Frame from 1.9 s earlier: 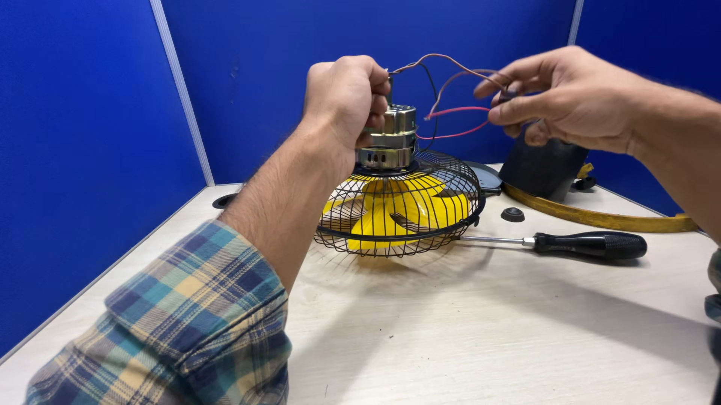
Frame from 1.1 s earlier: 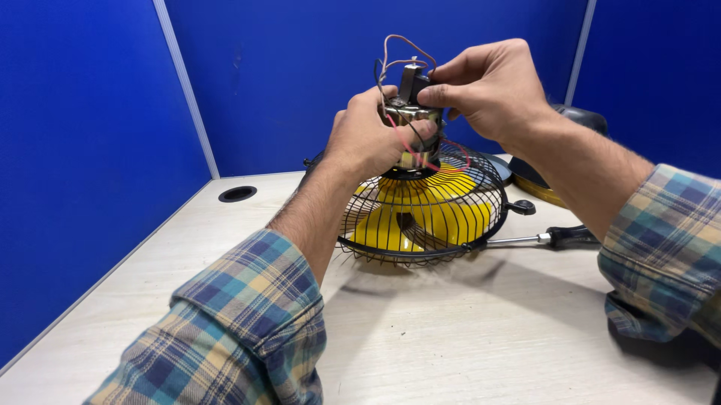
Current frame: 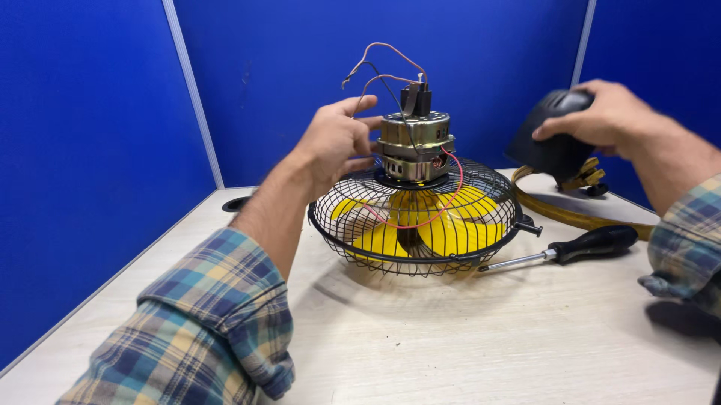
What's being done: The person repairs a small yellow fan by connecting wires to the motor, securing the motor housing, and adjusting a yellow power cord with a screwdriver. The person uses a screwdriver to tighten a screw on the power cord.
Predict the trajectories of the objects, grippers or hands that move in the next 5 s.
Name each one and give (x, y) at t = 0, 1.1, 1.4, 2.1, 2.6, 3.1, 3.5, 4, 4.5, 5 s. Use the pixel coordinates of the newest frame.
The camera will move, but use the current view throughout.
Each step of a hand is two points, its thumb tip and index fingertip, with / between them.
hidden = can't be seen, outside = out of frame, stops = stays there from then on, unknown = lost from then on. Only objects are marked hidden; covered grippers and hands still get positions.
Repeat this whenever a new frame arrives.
yellow fan with black wire cage and motor: (413, 209) (413, 209) (413, 209) (413, 209) (413, 209) (427, 216) (435, 220) (451, 225) stops
black plastic motor housing: (552, 135) (433, 73) (437, 70) (450, 70) (445, 83) (437, 103) (437, 113) (452, 122) (447, 127) (444, 124)
left hand: (369, 146)/(374, 99) (408, 226)/(422, 217) (425, 148)/(430, 150) (421, 149)/(419, 146) (425, 142)/(409, 143) (442, 147)/(399, 115) (455, 152)/(403, 120) (459, 159)/(423, 128) (460, 160)/(412, 120) (467, 151)/(406, 125)
right hand: (541, 137)/(563, 107) (442, 89)/(452, 26) (451, 82)/(465, 22) (457, 86)/(469, 22) (458, 81)/(461, 33) (443, 113)/(444, 39) (436, 116)/(447, 49) (452, 119)/(467, 62) (444, 133)/(464, 62) (457, 110)/(450, 85)

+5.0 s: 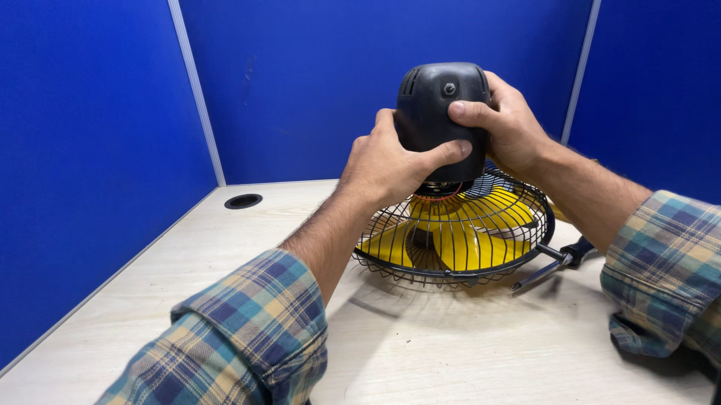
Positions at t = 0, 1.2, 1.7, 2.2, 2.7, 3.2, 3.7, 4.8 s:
left hand: (464, 150)/(403, 122) (459, 152)/(406, 125) (462, 143)/(397, 102) (464, 140)/(404, 109) (449, 134)/(386, 71) (451, 138)/(397, 72) (445, 141)/(390, 81) (450, 155)/(405, 89)
right hand: (455, 108)/(447, 82) (440, 125)/(456, 69) (475, 97)/(466, 71) (474, 95)/(460, 65) (469, 111)/(497, 41) (459, 124)/(476, 62) (458, 127)/(479, 58) (455, 137)/(473, 74)

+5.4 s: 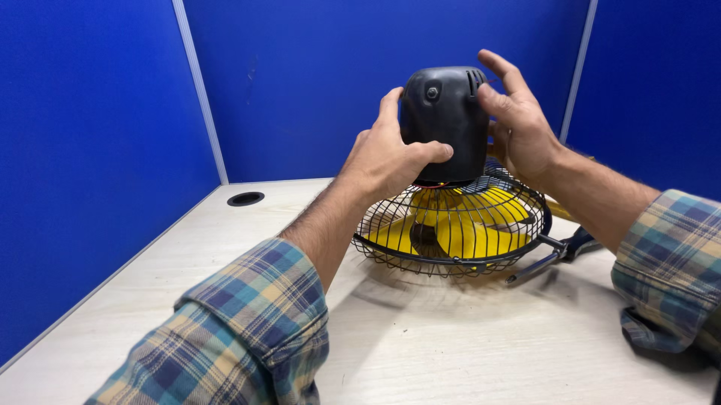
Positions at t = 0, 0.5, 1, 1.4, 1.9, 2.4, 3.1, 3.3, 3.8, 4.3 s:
yellow fan with black wire cage and motor: (448, 218) (443, 211) (439, 222) (433, 220) (431, 214) (430, 217) (429, 222) (429, 219) (396, 208) (394, 209)
black plastic motor housing: (445, 124) (435, 122) (427, 132) (429, 134) (428, 127) (429, 127) (432, 132) (423, 130) (386, 127) (386, 133)
left hand: (445, 150)/(395, 83) (443, 136)/(371, 103) (455, 145)/(425, 61) (445, 154)/(426, 71) (446, 144)/(427, 62) (433, 143)/(425, 66) (377, 141)/(319, 98) (384, 171)/(345, 146) (334, 173)/(329, 176) (323, 173)/(315, 184)
right hand: (489, 87)/(485, 56) (490, 102)/(470, 131) (466, 142)/(462, 148) (465, 148)/(455, 149) (477, 70)/(472, 78) (511, 41)/(496, 67) (490, 139)/(481, 121) (467, 164)/(454, 152) (462, 155)/(447, 150) (456, 162)/(457, 154)

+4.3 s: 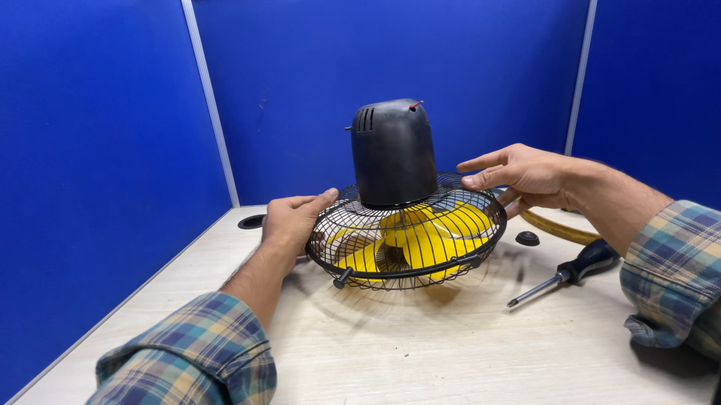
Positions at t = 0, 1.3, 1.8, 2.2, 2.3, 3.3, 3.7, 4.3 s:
yellow fan with black wire cage and motor: (403, 227) (282, 199) stops
black plastic motor housing: (394, 152) (277, 138) stops
curved yellow bracket with clamp: (560, 230) (560, 230) (573, 223) (568, 204) (532, 222) (419, 201) (425, 207) (449, 203)
left hand: (335, 193)/(328, 203) (224, 168)/(180, 142) (532, 214)/(521, 212) (483, 174)/(487, 199) (473, 179)/(475, 194) (378, 175)/(393, 184) (379, 176)/(393, 185) (394, 167)/(402, 177)
right hand: (464, 179)/(465, 169) (495, 176)/(495, 170) (570, 217)/(568, 215) (521, 177)/(515, 181) (521, 168)/(513, 169) (474, 191)/(465, 193) (464, 192)/(458, 203) (485, 184)/(473, 203)

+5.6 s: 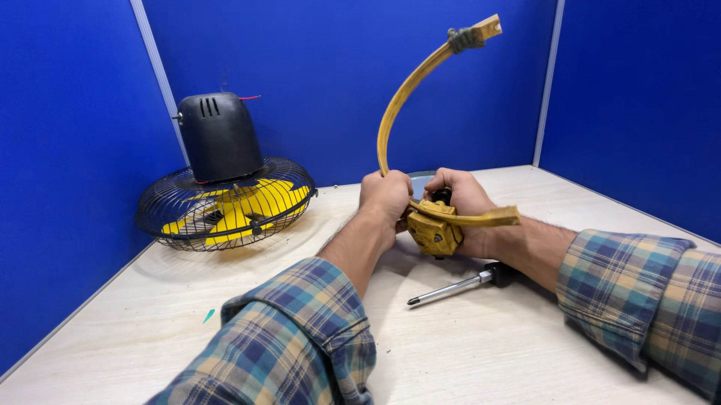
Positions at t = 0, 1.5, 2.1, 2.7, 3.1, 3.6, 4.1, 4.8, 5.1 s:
curved yellow bracket with clamp: (419, 208) (418, 193) (394, 194) (381, 196) (398, 201) (410, 202) (410, 204) (411, 206) (407, 209)
left hand: (407, 186)/(410, 187) (411, 170)/(424, 180) (384, 175)/(408, 188) (372, 181)/(403, 199) (382, 197)/(386, 199) (406, 202)/(402, 207) (407, 205)/(405, 203) (407, 205)/(399, 199) (401, 207)/(399, 206)
right hand: (429, 184)/(428, 197) (429, 164)/(427, 177) (419, 175)/(419, 197) (402, 220)/(391, 172) (414, 212)/(410, 194) (414, 216)/(410, 205) (420, 217)/(413, 207) stops

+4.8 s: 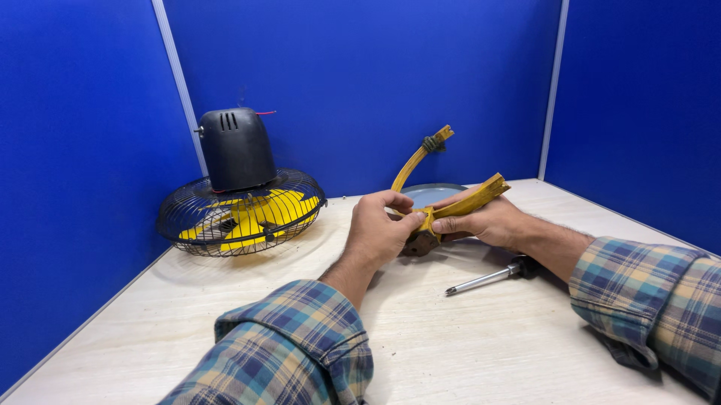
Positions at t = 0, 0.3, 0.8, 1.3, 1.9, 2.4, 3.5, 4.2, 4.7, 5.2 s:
curved yellow bracket with clamp: (426, 216) (421, 219) (425, 218) (423, 224) (426, 224) (432, 223) (425, 224) (409, 214) (354, 213) (347, 216)
black-handled screwdriver: (520, 268) (520, 268) (520, 268) (520, 268) (520, 268) (520, 268) (520, 268) (520, 268) (470, 291) (411, 266)
left hand: (422, 214)/(414, 208) (416, 217)/(413, 215) (420, 217)/(414, 217) (419, 215)/(417, 211) (424, 219)/(420, 218) (427, 222)/(426, 224) (416, 220)/(415, 225) (419, 217)/(406, 207) (333, 195)/(334, 198) (317, 192)/(328, 204)
right hand: (436, 226)/(427, 215) (436, 228)/(427, 214) (436, 228)/(426, 217) (437, 229)/(428, 219) (439, 229)/(429, 219) (442, 230)/(433, 221) (436, 233)/(431, 223) (439, 227)/(434, 209) (504, 280)/(505, 266) (461, 232)/(459, 212)

